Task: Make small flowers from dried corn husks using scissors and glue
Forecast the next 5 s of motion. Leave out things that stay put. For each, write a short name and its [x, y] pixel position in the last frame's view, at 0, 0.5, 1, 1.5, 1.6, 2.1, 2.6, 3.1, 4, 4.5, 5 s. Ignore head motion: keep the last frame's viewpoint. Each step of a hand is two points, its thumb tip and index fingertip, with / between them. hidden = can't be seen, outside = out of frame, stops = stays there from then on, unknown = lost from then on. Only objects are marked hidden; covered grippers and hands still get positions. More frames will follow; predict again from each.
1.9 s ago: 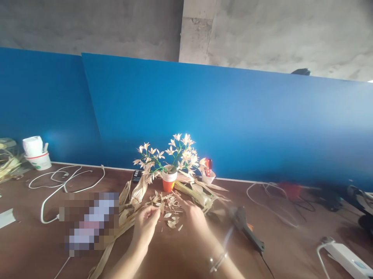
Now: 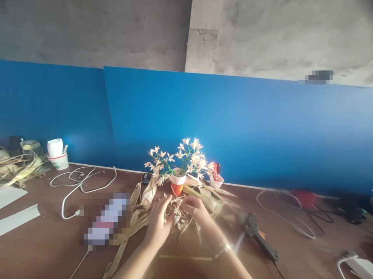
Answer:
small corn husk flower piece: [173, 199] [172, 206] [176, 216] [177, 212] [176, 213] [176, 212] [176, 214] [176, 212] [175, 214] [174, 216] [177, 214]
left hand: [172, 211]/[174, 198] [172, 205]/[174, 210] [178, 219]/[177, 225] [176, 212]/[177, 216] [176, 212]/[177, 215] [175, 212]/[175, 218] [175, 214]/[175, 218] [176, 213]/[176, 216] [177, 211]/[174, 216] [173, 212]/[166, 222] [179, 218]/[180, 207]
right hand: [181, 205]/[182, 208] [179, 215]/[177, 217] [180, 217]/[181, 220] [176, 211]/[179, 221] [176, 210]/[178, 219] [176, 209]/[179, 210] [180, 216]/[178, 219] [176, 210]/[178, 219] [180, 214]/[179, 219] [180, 214]/[180, 219] [180, 215]/[181, 221]

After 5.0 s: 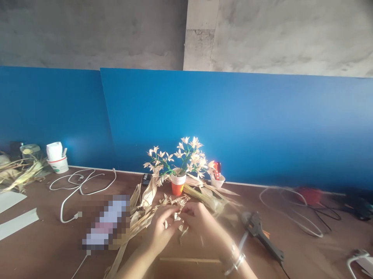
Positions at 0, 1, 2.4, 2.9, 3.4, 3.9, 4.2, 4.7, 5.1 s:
small corn husk flower piece: [177, 215] [180, 212] [171, 211] [169, 209] [176, 216] [177, 214] [176, 213] [177, 216] [176, 217]
left hand: [179, 219]/[180, 207] [179, 216]/[183, 214] [171, 207]/[172, 210] [169, 207]/[168, 212] [179, 215]/[176, 220] [178, 215]/[179, 217] [178, 213]/[175, 222] stops
right hand: [181, 216]/[182, 222] [183, 214]/[185, 221] [181, 230]/[183, 227] [182, 222]/[182, 223] [179, 215]/[182, 218] [177, 213]/[179, 222] [176, 212]/[177, 214] [178, 217]/[179, 222] [178, 215]/[179, 220]

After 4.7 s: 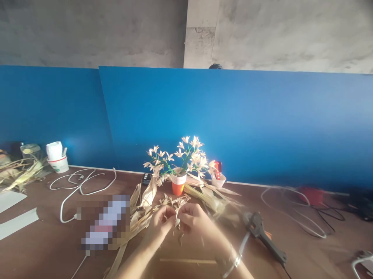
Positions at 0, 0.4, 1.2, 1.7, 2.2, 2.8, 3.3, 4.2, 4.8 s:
small corn husk flower piece: [177, 216] [176, 217] [171, 213] [175, 215] [177, 214] [171, 207] [172, 214] [177, 212] [177, 215]
left hand: [179, 215]/[175, 219] [178, 213]/[176, 220] [171, 210]/[170, 218] [173, 212]/[172, 200] [176, 216]/[177, 223] [169, 205]/[171, 205] [175, 220]/[172, 226] [174, 215]/[178, 215] [175, 216]/[175, 221]
right hand: [178, 217]/[179, 222] [178, 215]/[179, 220] [186, 210]/[186, 213] [186, 211]/[185, 215] [185, 213]/[184, 217] [173, 218]/[171, 222] [177, 218]/[175, 223] [176, 216]/[179, 219] [183, 220]/[180, 221]

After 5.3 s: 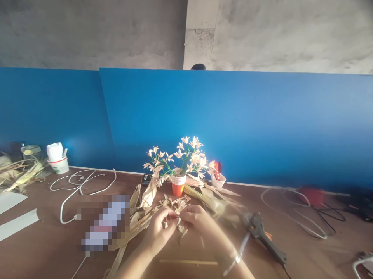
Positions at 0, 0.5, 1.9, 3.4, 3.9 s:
small corn husk flower piece: [178, 218] [175, 211] [173, 211] [175, 213] [176, 214]
left hand: [178, 218]/[178, 220] [174, 211]/[173, 218] [171, 208]/[175, 214] [173, 215]/[176, 219] [172, 215]/[177, 219]
right hand: [178, 215]/[182, 222] [182, 216]/[179, 215] [180, 214]/[180, 220] stops

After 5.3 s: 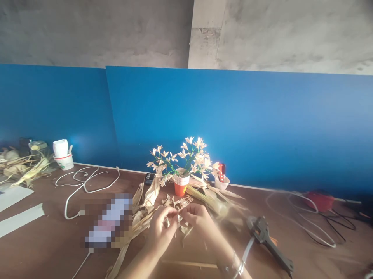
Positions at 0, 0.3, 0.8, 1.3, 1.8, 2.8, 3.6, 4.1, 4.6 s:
left hand: [176, 216]/[179, 215] [176, 217]/[180, 223] [175, 219]/[178, 226] [177, 219]/[181, 218] [178, 216]/[179, 224] [179, 214]/[178, 222] [180, 215]/[179, 223] [179, 215]/[182, 219] [178, 215]/[181, 217]

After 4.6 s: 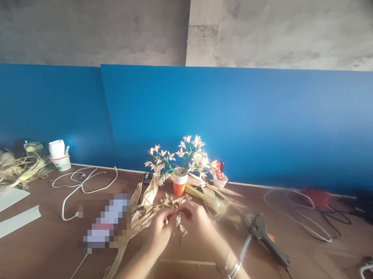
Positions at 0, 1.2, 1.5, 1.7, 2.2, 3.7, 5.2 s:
right hand: [186, 219]/[177, 216] [184, 215]/[178, 216] [183, 215]/[178, 214] [182, 216]/[179, 217] [183, 218]/[179, 219] [177, 216]/[175, 210] [187, 207]/[182, 212]

